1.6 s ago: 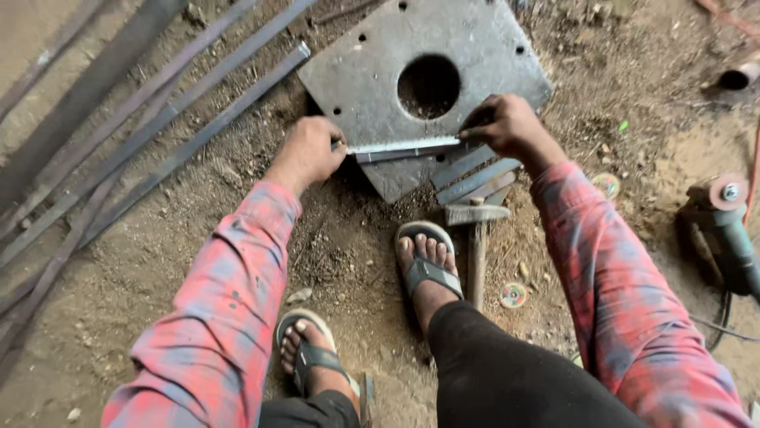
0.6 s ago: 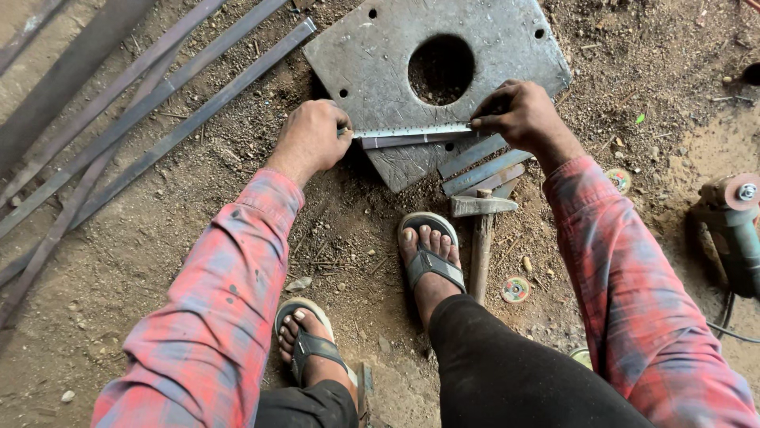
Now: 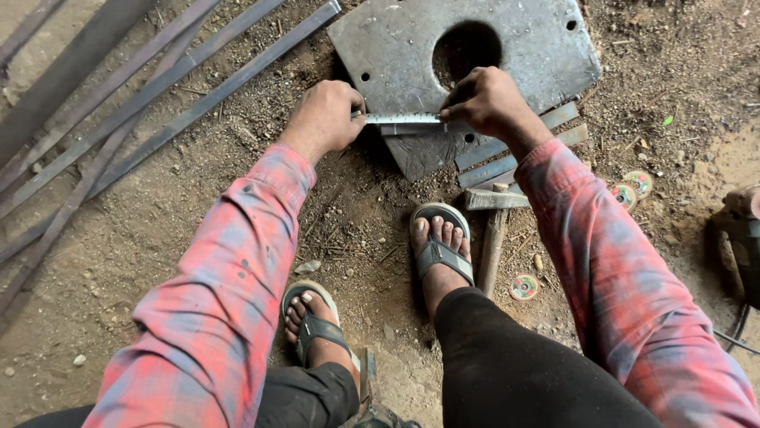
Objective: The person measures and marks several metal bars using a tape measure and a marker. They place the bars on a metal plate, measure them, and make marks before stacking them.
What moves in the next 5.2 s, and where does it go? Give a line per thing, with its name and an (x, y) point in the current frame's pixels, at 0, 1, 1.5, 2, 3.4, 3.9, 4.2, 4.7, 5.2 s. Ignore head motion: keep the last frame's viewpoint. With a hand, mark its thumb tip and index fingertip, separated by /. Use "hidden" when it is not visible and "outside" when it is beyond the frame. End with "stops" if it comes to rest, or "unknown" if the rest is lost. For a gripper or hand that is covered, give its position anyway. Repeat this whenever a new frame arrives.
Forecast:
blue tape measure: (357, 115) (355, 126) (353, 158) (351, 192) stops
short flat metal bar: (427, 127) (427, 127) (452, 114) (444, 115) (456, 91) stops
short flat metal bar: hidden hidden (192, 284) (192, 284) (182, 263) (292, 243) (360, 230) (476, 208) (493, 163)
left hand: (362, 123)/(359, 116) (365, 131)/(360, 113) (381, 163)/(356, 129) (373, 124)/(370, 114) (268, 233)/(256, 231) (420, 198)/(408, 183) (462, 178)/(450, 158) (458, 176)/(451, 154) (414, 165)/(411, 170)
right hand: (446, 114)/(447, 107) (435, 126)/(438, 117) (515, 108)/(504, 97) (553, 129)/(551, 111) (553, 230)/(554, 212) (516, 202)/(504, 192) (426, 196)/(425, 198) (484, 198)/(473, 196) (538, 164)/(529, 166)

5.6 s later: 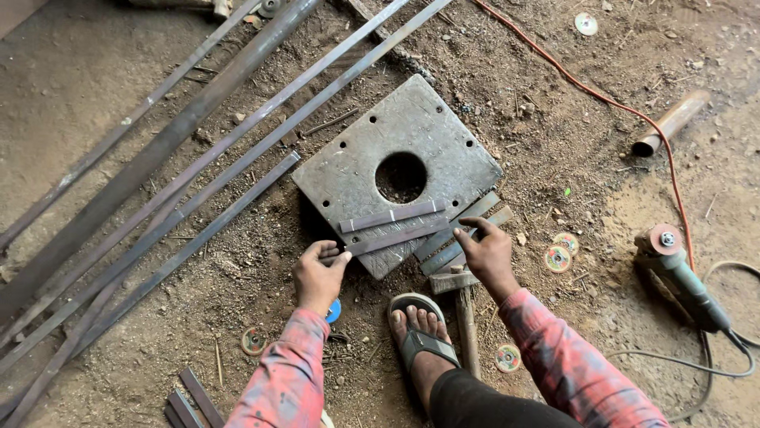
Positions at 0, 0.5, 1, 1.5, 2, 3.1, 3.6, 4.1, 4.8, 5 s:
short flat metal bar: (397, 237) (391, 230) (392, 228) (392, 227) (389, 226) stops
small white chalk marker: (471, 231) hidden hidden hidden (454, 218) hidden hidden hidden hidden hidden
left hand: (346, 256)/(336, 248) (346, 251)/(336, 242) (347, 249)/(339, 236) (348, 249)/(340, 238) (347, 248)/(335, 235) (387, 260)/(388, 228) (385, 263)/(384, 228) (386, 266)/(380, 226) (401, 263)/(380, 216) (404, 267)/(381, 214)
right hand: (455, 232)/(459, 221) (443, 226)/(447, 208) (441, 224)/(444, 211) (442, 223)/(444, 209) (445, 221)/(447, 210) (397, 222)/(395, 207) (397, 218)/(396, 214) (393, 218)/(396, 214) stops

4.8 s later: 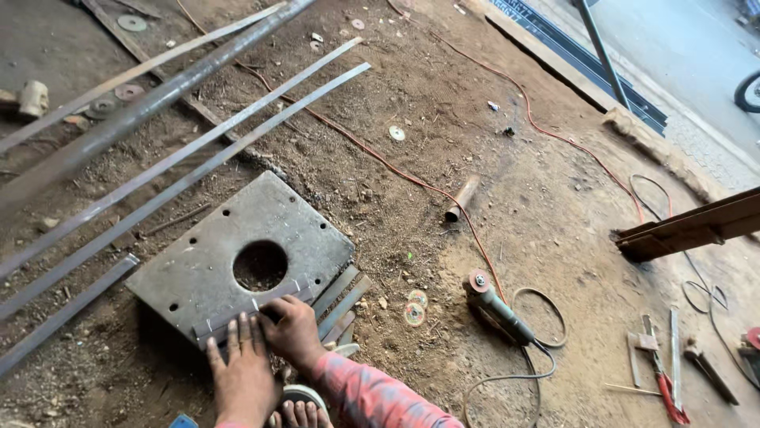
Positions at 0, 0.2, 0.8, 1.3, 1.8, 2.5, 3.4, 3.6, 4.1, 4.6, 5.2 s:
small white chalk marker: hidden hidden hidden hidden (260, 330) (263, 331) (298, 309) (304, 305) (303, 304) hidden hidden
left hand: (279, 367)/(249, 320) (284, 369)/(251, 317) (283, 378)/(251, 320) (288, 379)/(258, 326) (287, 386)/(254, 331) (278, 379)/(256, 332) (275, 382)/(255, 329) (283, 386)/(254, 331) (289, 383)/(255, 330) (291, 376)/(260, 326) (277, 374)/(254, 351)
right hand: (259, 315)/(263, 310) (260, 318)/(263, 313) (262, 319)/(266, 314) (269, 324)/(272, 317) (263, 327)/(266, 321) (265, 328)/(266, 322) (298, 310)/(299, 305) (306, 303)/(306, 297) (303, 305)/(304, 299) (311, 313)/(312, 309) (216, 353)/(220, 345)

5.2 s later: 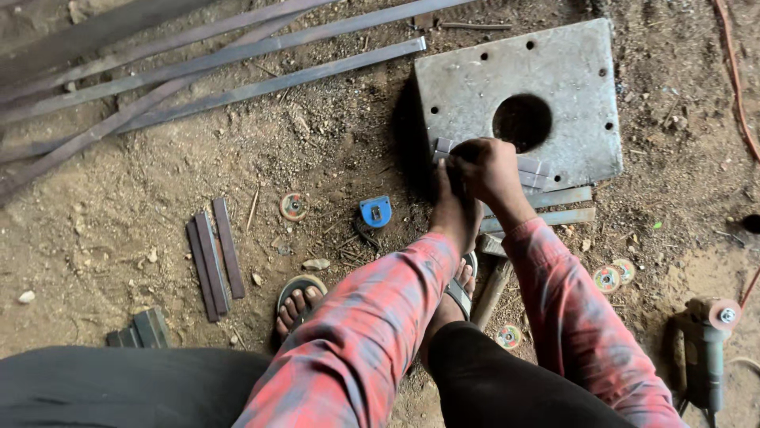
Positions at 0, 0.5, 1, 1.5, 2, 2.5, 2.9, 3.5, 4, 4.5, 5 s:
left hand: (472, 212)/(468, 178) (471, 223)/(466, 179) (474, 224)/(470, 175) (473, 223)/(472, 175) (473, 223)/(470, 174) (472, 221)/(470, 176) (471, 223)/(470, 174) (469, 220)/(471, 175) (479, 227)/(484, 165) stops
right hand: (451, 157)/(456, 151) (456, 153)/(455, 149) (450, 158)/(453, 152) (451, 153)/(453, 149) (449, 159)/(454, 156) (451, 157)/(455, 152) (453, 153)/(456, 148) (456, 159)/(461, 154) (553, 173)/(556, 171) (542, 178)/(544, 175) (536, 212)/(538, 209)

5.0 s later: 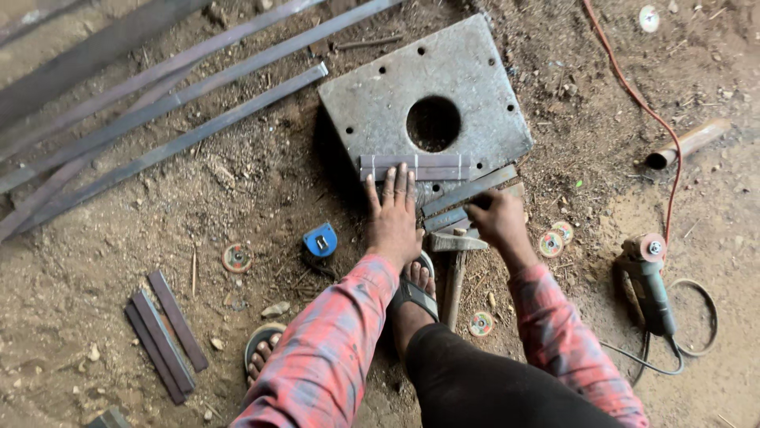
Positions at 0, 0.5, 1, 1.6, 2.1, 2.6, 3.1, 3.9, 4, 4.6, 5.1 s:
short flat metal bar: (416, 160) (422, 157) (413, 131) (421, 122) stops
short flat metal bar: (417, 174) (426, 170) (415, 144) (420, 141) (420, 141) (419, 147) (416, 164) stops
short flat metal bar: (178, 321) (178, 321) (178, 321) (178, 321) (165, 320) (226, 247) (441, 174) (433, 177) (435, 179) (438, 184) (440, 172)
small white chalk marker: hidden hidden hidden hidden hidden (488, 141) (504, 160) (526, 184) (525, 182) (530, 192) (534, 190)
left hand: (421, 231)/(408, 174) (387, 182)/(379, 174) (386, 149)/(377, 145) (176, 330)/(158, 328) (186, 328)/(172, 340) (197, 274)/(187, 282) (417, 182)/(409, 178) (379, 207)/(362, 191) (382, 202)/(364, 181) (378, 182)/(362, 170) (377, 187)/(363, 173)
right hand: (468, 203)/(470, 199) (470, 180)/(465, 169) (452, 155)/(450, 149) (483, 202)/(474, 199) (464, 182)/(454, 166) (437, 156)/(436, 149) (499, 181)/(503, 170) (473, 175)/(481, 154) (474, 177)/(480, 151) (464, 201)/(481, 167) (470, 184)/(485, 166)

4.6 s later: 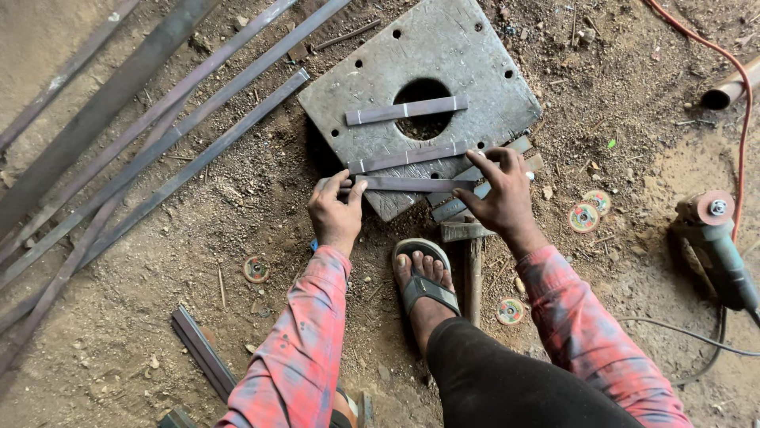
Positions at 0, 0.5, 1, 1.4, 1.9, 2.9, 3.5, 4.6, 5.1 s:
small white chalk marker: (530, 176) (536, 171) hidden hidden hidden (459, 155) (455, 162) hidden (406, 164)
left hand: (364, 184)/(347, 173) (364, 189)/(348, 176) (360, 192)/(349, 178) (360, 190)/(349, 177) (365, 193)/(341, 174) (422, 173)/(423, 165) (423, 176)/(423, 165) (400, 173)/(403, 164) (397, 172)/(403, 168)
right hand: (457, 192)/(471, 154) (463, 172)/(478, 151) (465, 169)/(473, 150) (465, 172)/(472, 151) (479, 157)/(481, 148) (464, 156)/(464, 150) (458, 161)/(456, 158) (423, 165)/(424, 160) (412, 167)/(410, 159)

